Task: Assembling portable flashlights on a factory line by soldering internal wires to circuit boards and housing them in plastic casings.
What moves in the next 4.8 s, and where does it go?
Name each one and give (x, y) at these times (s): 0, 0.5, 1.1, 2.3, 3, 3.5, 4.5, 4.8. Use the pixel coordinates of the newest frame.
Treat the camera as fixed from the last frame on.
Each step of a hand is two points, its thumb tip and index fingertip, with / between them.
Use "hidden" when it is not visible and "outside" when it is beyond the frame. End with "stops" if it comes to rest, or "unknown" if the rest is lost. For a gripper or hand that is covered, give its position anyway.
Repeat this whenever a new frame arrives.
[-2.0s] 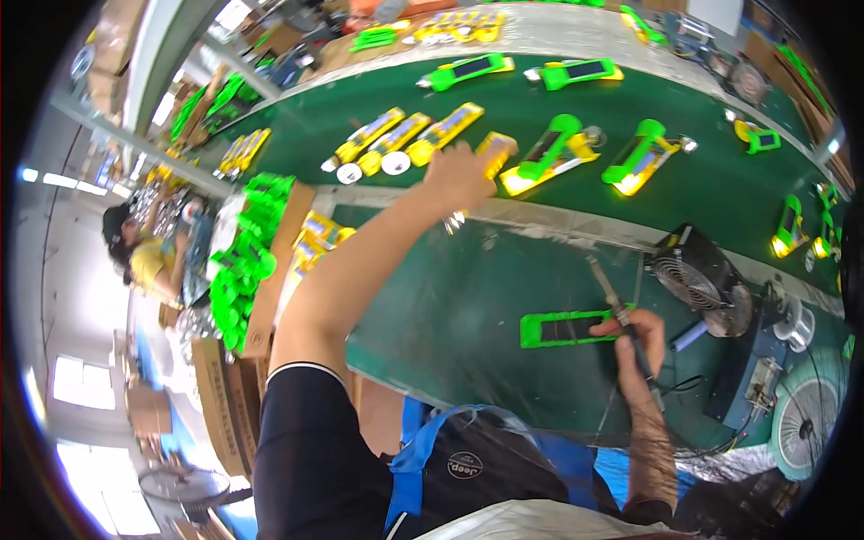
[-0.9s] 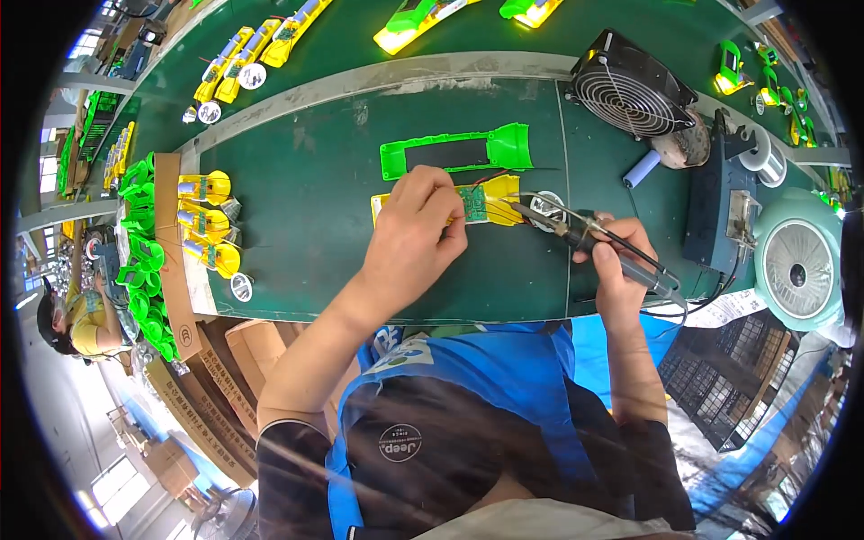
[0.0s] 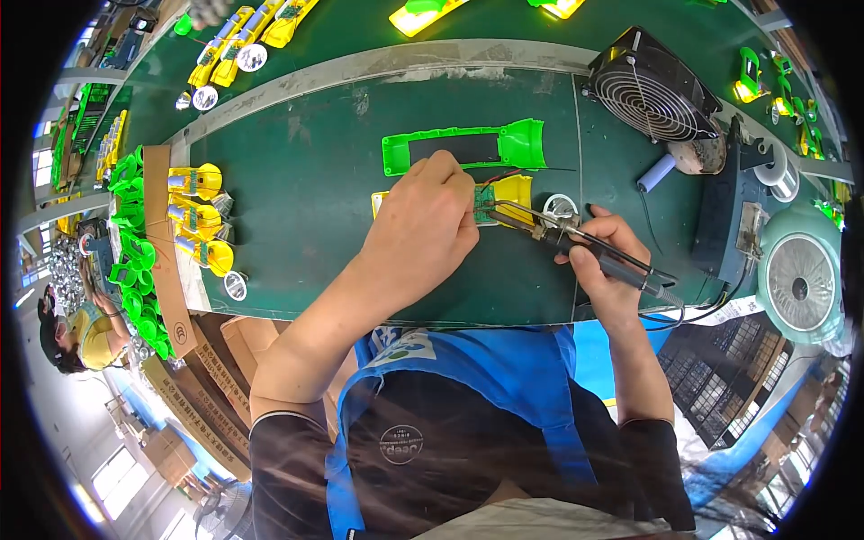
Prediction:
soldering iron with solder feeder: (583, 247) (814, 283) (628, 199) (548, 168) (564, 166) (549, 177) (599, 186) (613, 210)
yellow flashlight half with circuit board: (470, 202) (473, 203) (473, 201) (415, 226) stops
green flashlight cover with solar panel: (463, 147) (463, 147) (463, 147) (466, 151) (471, 171) (474, 176) (483, 173) (484, 169)
left hand: (461, 209)/(458, 205) (460, 209)/(457, 205) (458, 208)/(457, 204) (438, 170)/(436, 169) (422, 165)/(417, 160) stops
right hand: (570, 249)/(579, 237) (821, 288)/(826, 263) (644, 204)/(631, 185) (512, 159)/(525, 132) (551, 156)/(552, 154) (536, 165)/(542, 164) (599, 183)/(600, 174) (618, 209)/(617, 196)

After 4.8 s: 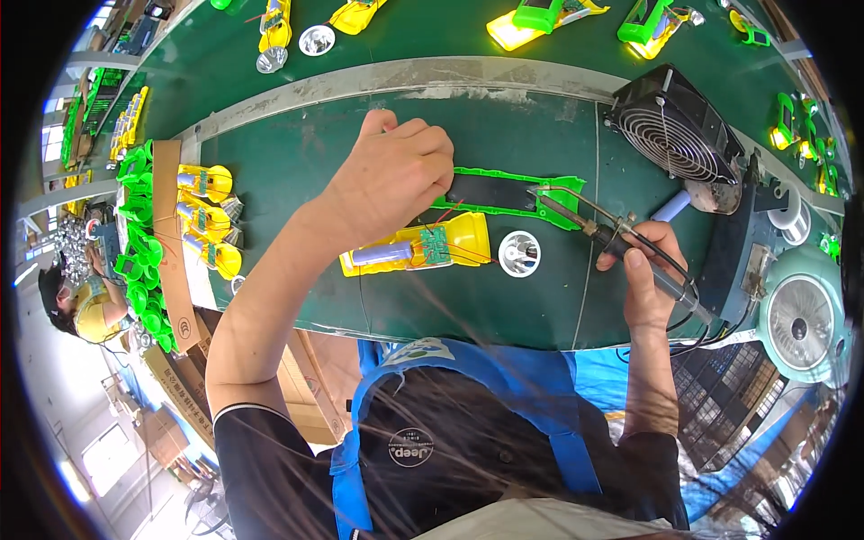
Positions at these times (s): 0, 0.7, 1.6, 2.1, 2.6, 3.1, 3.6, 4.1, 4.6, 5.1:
soldering iron with solder feeder: (624, 248) (634, 232) (559, 210) (612, 231) (605, 234) (608, 242) (565, 251) (609, 234) (612, 245) (592, 260)
yellow flashlight half with circuit board: (419, 247) (419, 247) (456, 258) (463, 261) stops
green flashlight cover with solar panel: (499, 193) (500, 195) (479, 210) (492, 220) (489, 220) (487, 222) (489, 217) (472, 212) stops
left hand: (436, 186)/(432, 186) (435, 203)/(436, 195) (492, 236)/(495, 233) (472, 225)/(478, 224) (473, 225)/(475, 225) (477, 219)/(475, 224) (478, 217)/(476, 220) (403, 211)/(376, 213) (391, 281)/(391, 267) (441, 268)/(443, 267)
right hand: (629, 249)/(629, 233) (636, 230)/(637, 213) (561, 205)/(556, 183) (597, 224)/(596, 218) (591, 229)/(593, 219) (595, 241)/(599, 227) (548, 265)/(564, 234) (619, 240)/(611, 212) (629, 256)/(622, 227) (590, 252)/(585, 243)

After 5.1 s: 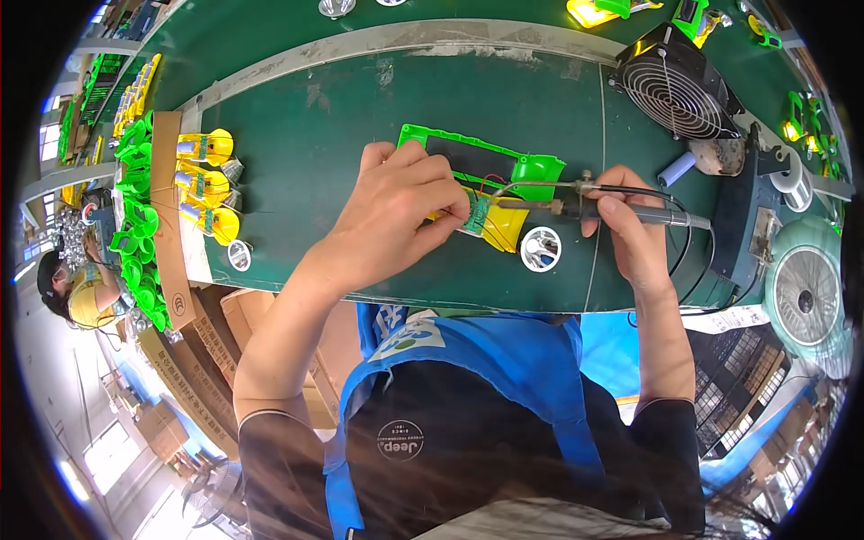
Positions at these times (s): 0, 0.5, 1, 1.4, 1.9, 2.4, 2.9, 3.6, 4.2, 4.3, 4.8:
soldering iron with solder feeder: (603, 211) (589, 220) (587, 225) (610, 227) (644, 228) (646, 222) (644, 237) (647, 220) (650, 222) (644, 221) (649, 211)
yellow flashlight half with circuit board: (473, 213) (475, 219) (475, 217) (477, 218) (459, 209) (480, 147) outside outside stops
green flashlight cover with solar panel: (479, 161) (479, 161) (479, 161) (479, 161) (491, 165) (456, 121) outside outside stops
yellow flashlight half with circuit board: outside outside outside outside outside outside outside outside (208, 142) stops
yellow flashlight half with circuit board: outside outside outside outside outside outside outside outside outside outside (187, 122)
left hand: (449, 220)/(451, 216) (452, 221)/(455, 216) (455, 216)/(456, 213) (457, 218)/(458, 214) (443, 156)/(448, 125) (406, 170)/(400, 133) outside outside outside outside (221, 97)/(203, 100)
right hand: (601, 201)/(594, 195) (576, 212)/(576, 204) (571, 219)/(572, 208) (615, 227)/(608, 212) (660, 229)/(646, 212) (666, 228)/(651, 212) (658, 237)/(640, 219) (676, 225)/(656, 209) (675, 229)/(660, 217) (670, 230)/(655, 220) (671, 229)/(656, 198)

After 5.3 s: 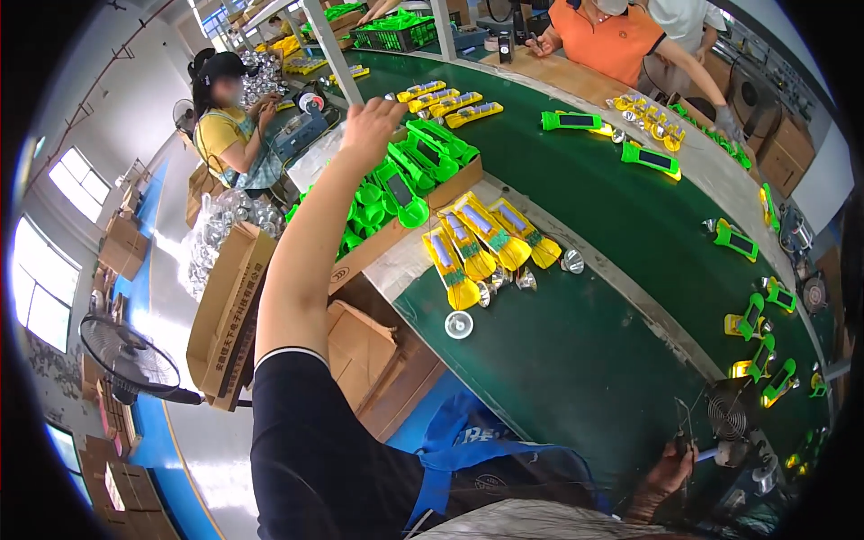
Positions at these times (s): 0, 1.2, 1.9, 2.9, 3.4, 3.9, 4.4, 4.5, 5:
soldering iron with solder feeder: (683, 443) (671, 447) (676, 483) (650, 429) (678, 413) (672, 520) (651, 494) (648, 496) (638, 490)
yellow flashlight half with circuit board: (490, 229) (490, 229) (490, 229) (492, 243) (527, 256) (606, 430) (607, 437) (607, 438) (611, 428)
stack of green flashlight covers: hidden (425, 110) (647, 347) (641, 373) stops
green flashlight cover with solar panel: hidden hidden (623, 363) (615, 418) (628, 406) stops
left hand: (386, 131)/(402, 109) (418, 122)/(433, 94) (632, 397)/(684, 346) (506, 229)/(525, 224) (501, 245)/(530, 232) (593, 426)/(617, 422) (615, 438)/(618, 436) (611, 441)/(617, 439) (613, 433)/(618, 431)
right hand: (695, 453)/(691, 446) (680, 453)/(676, 443) (684, 491)/(681, 482) (653, 441)/(660, 426) (685, 419)/(684, 404) (669, 528)/(679, 519) (653, 501)/(653, 493) (654, 503)/(652, 495) (645, 490)/(644, 487)

